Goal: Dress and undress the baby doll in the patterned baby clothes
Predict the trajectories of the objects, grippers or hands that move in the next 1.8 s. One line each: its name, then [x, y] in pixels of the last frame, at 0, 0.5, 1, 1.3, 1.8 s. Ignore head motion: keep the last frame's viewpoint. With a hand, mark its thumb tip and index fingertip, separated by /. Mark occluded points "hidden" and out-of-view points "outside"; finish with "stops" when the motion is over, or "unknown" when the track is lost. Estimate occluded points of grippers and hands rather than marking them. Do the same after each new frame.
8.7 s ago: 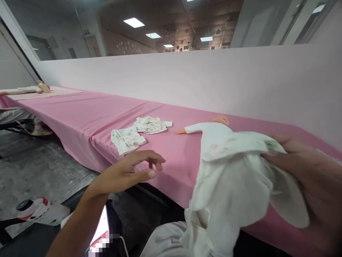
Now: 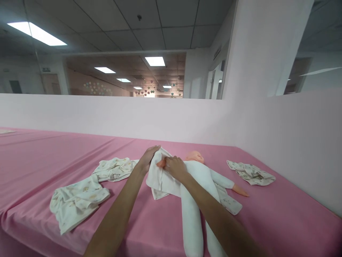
baby doll with white body: [197, 178] [198, 180] [199, 181] [200, 187] [194, 181]
white patterned baby shirt: [162, 180] [167, 183] [167, 190] [172, 195] [172, 177]
left hand: [161, 145]/[159, 149] [186, 164]/[184, 166] [178, 184]/[176, 185] [189, 165]/[187, 169] [222, 184]/[221, 176]

